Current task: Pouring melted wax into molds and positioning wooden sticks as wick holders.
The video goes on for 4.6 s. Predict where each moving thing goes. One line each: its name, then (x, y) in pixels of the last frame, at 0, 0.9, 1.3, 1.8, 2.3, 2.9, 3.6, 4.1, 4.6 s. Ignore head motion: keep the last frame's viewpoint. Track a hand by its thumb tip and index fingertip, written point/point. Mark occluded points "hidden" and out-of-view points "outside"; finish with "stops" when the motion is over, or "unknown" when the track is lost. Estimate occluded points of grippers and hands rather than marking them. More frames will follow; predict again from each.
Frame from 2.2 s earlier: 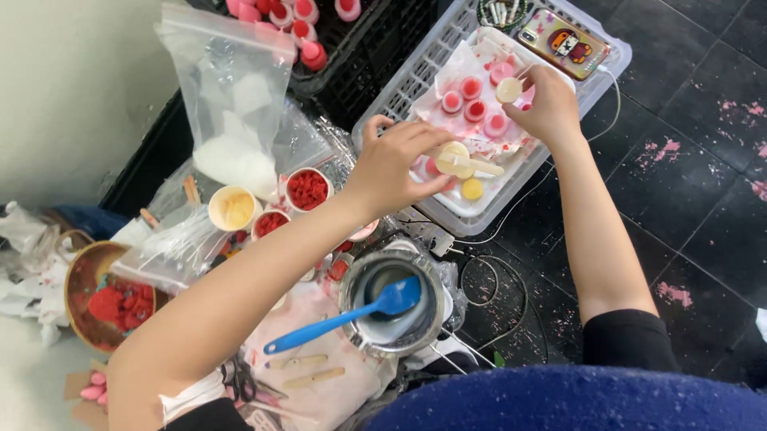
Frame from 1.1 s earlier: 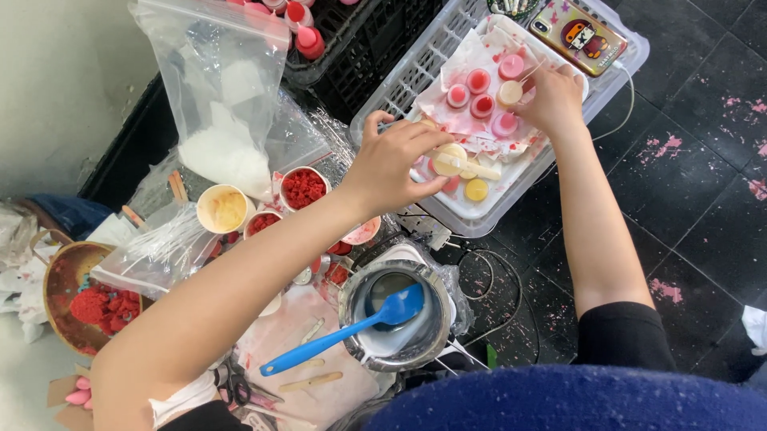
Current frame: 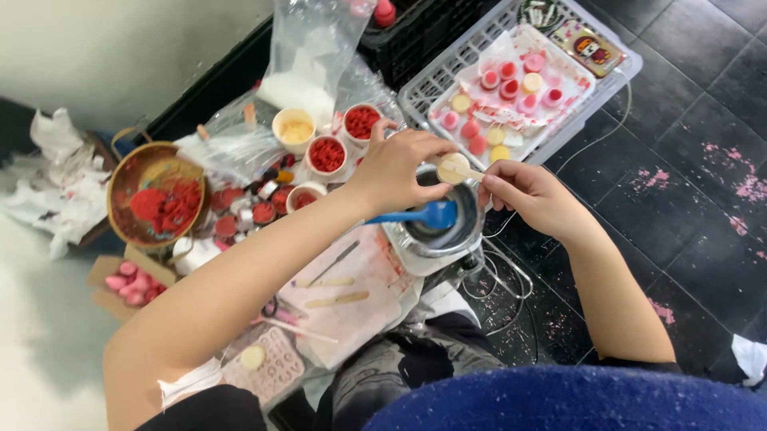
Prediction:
small cream wax candle mold with wick: (453, 169) (324, 248) (300, 266) (287, 277) (244, 356) (218, 419) (288, 386) (287, 392) (289, 394)
small cream wax candle mold with wick: (252, 357) (252, 357) (252, 357) (252, 357) (252, 357) (252, 357) (252, 357) (252, 357) (267, 372)
wooden wick holder stick: (470, 174) (317, 246) (276, 271) (215, 266) (266, 276) (295, 285) (264, 327) stops
left hand: (449, 192)/(452, 152) (335, 268)/(312, 236) (317, 285)/(284, 251) (303, 291)/(279, 272) (262, 362)/(237, 348) (236, 424)/(203, 415) (307, 386)/(281, 380) (295, 410)/(266, 414) (246, 397)/(242, 393)
right hand: (487, 181)/(481, 195) (376, 229)/(380, 237) (335, 243)/(341, 251) (285, 242)/(293, 254) (312, 265)/(318, 267) (328, 275)/(337, 259) (307, 387)/(268, 378) (308, 388)/(271, 379) (288, 365)/(264, 357)

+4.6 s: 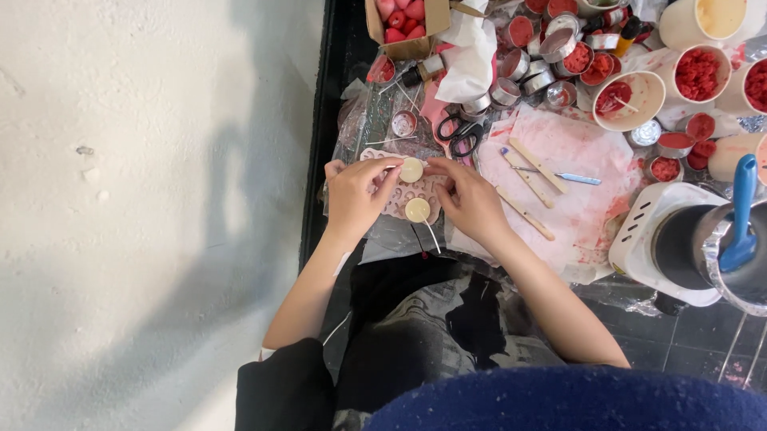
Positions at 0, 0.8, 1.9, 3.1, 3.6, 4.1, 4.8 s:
small cream wax candle mold with wick: (410, 170) (410, 169) (447, 145) (502, 166) (504, 164) (512, 158) (517, 159)
left hand: (400, 172)/(400, 165) (409, 171)/(414, 157) (455, 163)/(437, 134) (529, 184)/(505, 154) (531, 185)/(522, 145) (537, 182)/(528, 140) (540, 180)/(535, 141)
right hand: (437, 188)/(433, 159) (437, 186)/(430, 156) (474, 163)/(467, 142) (531, 167)/(517, 154) (552, 165)/(533, 145) (594, 155)/(540, 140) (591, 152)/(541, 145)

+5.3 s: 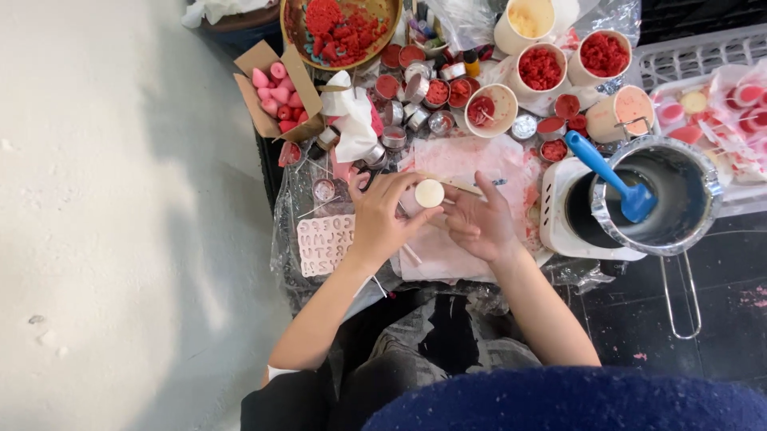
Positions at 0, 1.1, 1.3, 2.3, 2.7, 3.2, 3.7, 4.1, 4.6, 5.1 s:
small cream wax candle mold with wick: (429, 193) (428, 193) (426, 192) (398, 193) (407, 197) stops
left hand: (439, 211)/(419, 179) (438, 211)/(417, 179) (436, 211)/(416, 178) (406, 210)/(393, 177) (410, 214)/(399, 182) (417, 210)/(392, 184) stops
right hand: (479, 169)/(438, 185) (488, 172)/(447, 186) (490, 173)/(451, 185) (439, 210)/(435, 207) (432, 214)/(430, 201) (428, 220)/(431, 199) (423, 223)/(413, 209) (424, 223)/(417, 206) (423, 222)/(415, 207) (426, 218)/(423, 194)

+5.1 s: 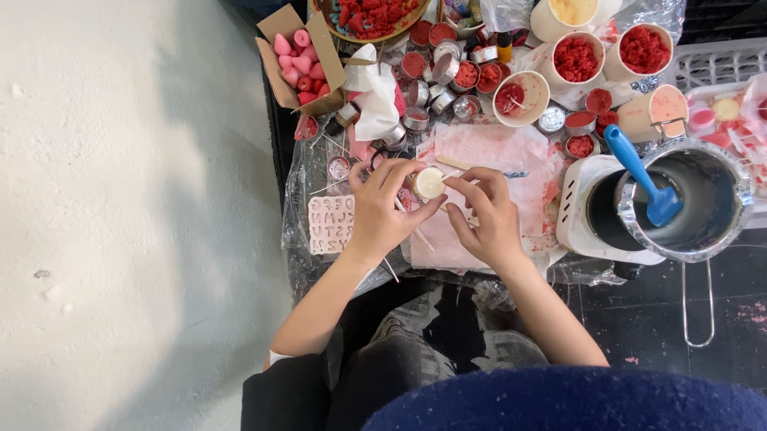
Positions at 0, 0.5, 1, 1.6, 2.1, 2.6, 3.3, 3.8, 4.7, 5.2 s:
small cream wax candle mold with wick: hidden (367, 239) (364, 241) (365, 242) (382, 228) (415, 199) (494, 216) (490, 209) (482, 208) (465, 208)
small cream wax candle mold with wick: (429, 183) (355, 194) (332, 217) (336, 210) stops
left hand: (443, 199)/(424, 165) (364, 212)/(350, 178) (342, 236)/(315, 196) (376, 255)/(356, 230) (392, 240)/(367, 212) (421, 215)/(396, 175) (488, 236)/(497, 191) (484, 223)/(496, 180) (482, 222)/(488, 207) (466, 213)/(465, 201)
right hand: (447, 206)/(448, 180) (422, 227)/(417, 203) (377, 256)/(366, 231) (372, 248)/(367, 237) (414, 225)/(410, 213) (436, 220)/(430, 191) (508, 234)/(518, 212) (501, 219)/(504, 205) (477, 229)/(494, 188) (467, 230)/(485, 189)

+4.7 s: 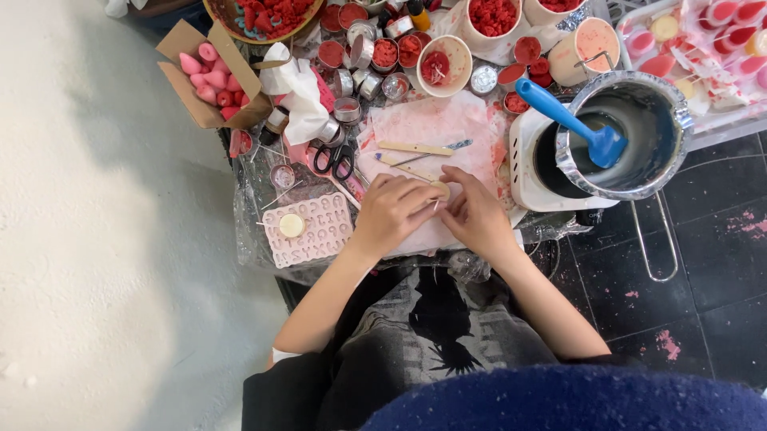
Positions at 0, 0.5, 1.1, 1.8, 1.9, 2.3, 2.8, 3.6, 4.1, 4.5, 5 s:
small cream wax candle mold with wick: (439, 193) (420, 197) (420, 198) (426, 195) stops
steel wax melting pot: (623, 135) (623, 135) (623, 135) (592, 141) (580, 135) (490, 150) (464, 158) (456, 163) (454, 164) (454, 164) (462, 161)
blue silicone spatula: (572, 123) (572, 123) (572, 123) (537, 131) (514, 132) (420, 148) (403, 164) (395, 172) (393, 172) (393, 172) (401, 167)
left hand: (437, 209)/(439, 193) (418, 205)/(413, 193) (417, 216)/(414, 188) (504, 129)/(509, 104) (477, 129)/(486, 108) (389, 155)/(390, 140) (379, 177)/(379, 161) (374, 184)/(371, 169) (371, 185)/(369, 168) (373, 185)/(368, 168) (377, 182)/(375, 164)
right hand: (439, 214)/(446, 169) (427, 219)/(436, 174) (669, 210)/(662, 201) (608, 223)/(602, 225) (590, 220)/(585, 218) (518, 219)/(524, 212) (504, 218)/(513, 211) (496, 219)/(509, 210) (494, 220)/(507, 211) (495, 219)/(508, 210) (502, 218)/(511, 211)

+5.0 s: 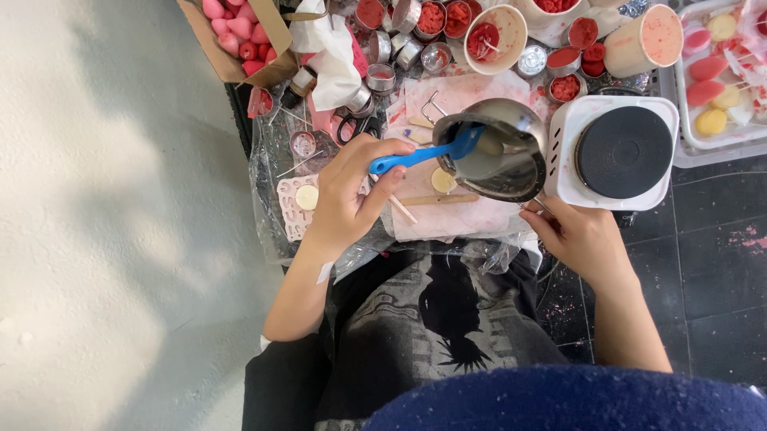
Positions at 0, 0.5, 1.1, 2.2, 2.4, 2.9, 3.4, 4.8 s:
steel wax melting pot: (490, 150) (522, 142) (653, 148) (674, 149) stops
blue silicone spatula: (428, 152) (445, 142) (605, 127) (625, 132) stops
left hand: (404, 168)/(404, 148) (421, 155)/(424, 132) (603, 111)/(610, 97) (435, 205)/(442, 151) (435, 202)/(442, 148) (442, 193)/(441, 140) (437, 186)/(436, 137) (436, 186)/(434, 138)
right hand: (524, 215)/(535, 208) (545, 215)/(552, 212) (663, 232)/(658, 226) (445, 201)/(453, 178) (442, 198)/(440, 185) (450, 189)/(452, 176) (460, 177)/(457, 166) (457, 177)/(454, 168)

